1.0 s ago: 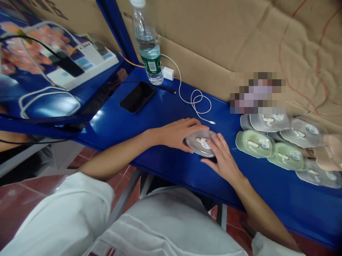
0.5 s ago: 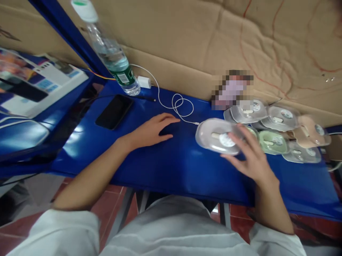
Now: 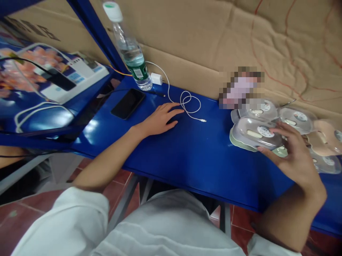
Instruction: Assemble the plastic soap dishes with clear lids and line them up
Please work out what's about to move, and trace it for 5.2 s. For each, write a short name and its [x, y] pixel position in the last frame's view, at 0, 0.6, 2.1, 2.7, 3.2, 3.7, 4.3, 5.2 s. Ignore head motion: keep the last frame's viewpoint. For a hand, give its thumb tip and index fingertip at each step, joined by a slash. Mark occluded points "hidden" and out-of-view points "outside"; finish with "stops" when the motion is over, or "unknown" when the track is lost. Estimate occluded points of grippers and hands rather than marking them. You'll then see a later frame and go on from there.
white charging cable: [187, 102] [187, 102] [161, 77] [161, 72] [162, 80] [159, 76] [159, 79] [158, 83]
left hand: [177, 121]/[184, 112] [177, 123]/[183, 116] [155, 69]/[157, 75] [178, 86]/[166, 63] [181, 97]/[189, 94] [175, 88]/[176, 89] unknown
right hand: [258, 148]/[269, 128] [217, 154]/[214, 149] [204, 158]/[199, 157] [204, 158]/[198, 156] [203, 157]/[197, 155] [203, 157]/[198, 154] [203, 160]/[197, 154] [247, 142]/[260, 123]

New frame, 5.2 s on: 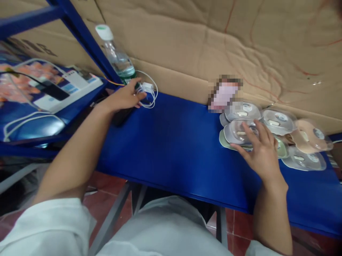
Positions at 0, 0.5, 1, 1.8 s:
grey plastic soap dish: [242, 133] [235, 132] [233, 132] [189, 144]
clear lid with round sticker: [244, 131] [237, 130] [236, 129] [168, 113]
white charging cable: [149, 93] [139, 99] [131, 101] [131, 101]
left hand: [148, 97]/[144, 84] [133, 107]/[134, 97] [125, 100]/[121, 88] [167, 122]/[169, 106]
right hand: [233, 144]/[242, 126] [227, 143]/[239, 125] [229, 143]/[238, 126] [191, 160]/[183, 148]

